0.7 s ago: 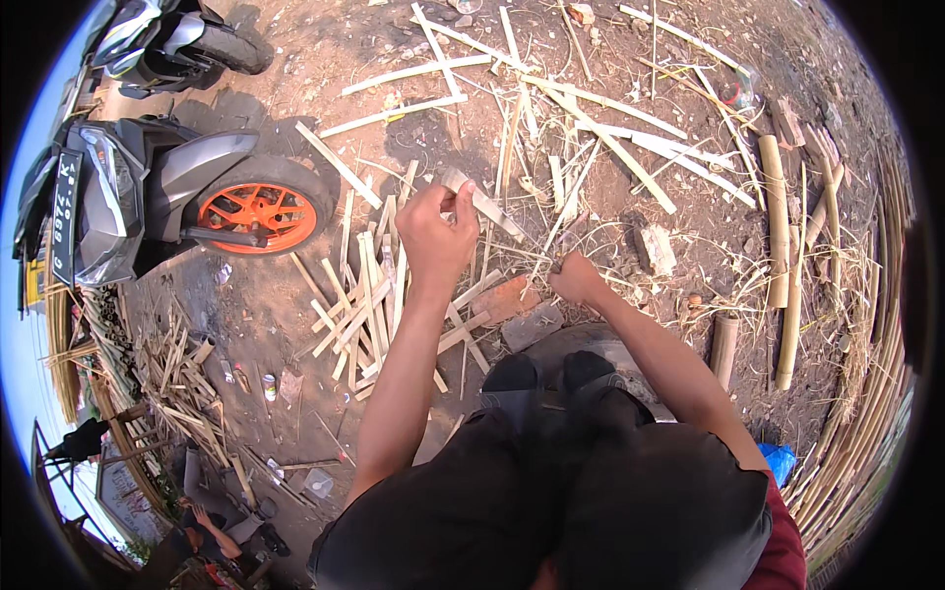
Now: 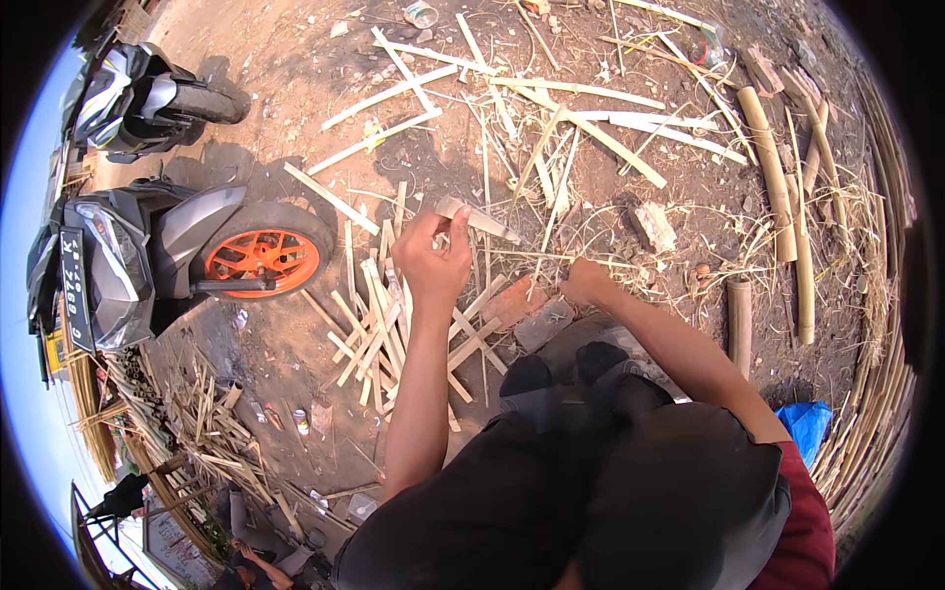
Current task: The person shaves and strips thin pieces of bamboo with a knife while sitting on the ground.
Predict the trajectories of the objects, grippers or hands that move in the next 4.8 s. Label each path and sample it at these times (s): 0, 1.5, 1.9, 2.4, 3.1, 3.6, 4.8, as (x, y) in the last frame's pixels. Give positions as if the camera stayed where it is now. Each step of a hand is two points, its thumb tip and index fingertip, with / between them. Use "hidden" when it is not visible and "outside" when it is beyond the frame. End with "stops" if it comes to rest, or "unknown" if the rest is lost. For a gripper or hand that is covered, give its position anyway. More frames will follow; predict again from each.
flat bamboo strip: (478, 221) (449, 225) (444, 226) (474, 218) (468, 230) (473, 234) (450, 254)
long dark knife: (543, 257) (517, 246) (541, 268) (566, 251) (556, 259) (584, 255) (536, 266)
left hand: (457, 209)/(451, 219) (408, 218)/(406, 227) (415, 216)/(412, 220) (443, 210)/(437, 224) (440, 228)/(435, 232) (438, 234)/(433, 234) (372, 250)/(395, 273)
right hand: (563, 283)/(570, 286) (533, 279)/(547, 289) (557, 290)/(567, 294) (589, 279)/(596, 279) (587, 292)/(589, 295) (612, 281)/(617, 279) (547, 276)/(572, 297)

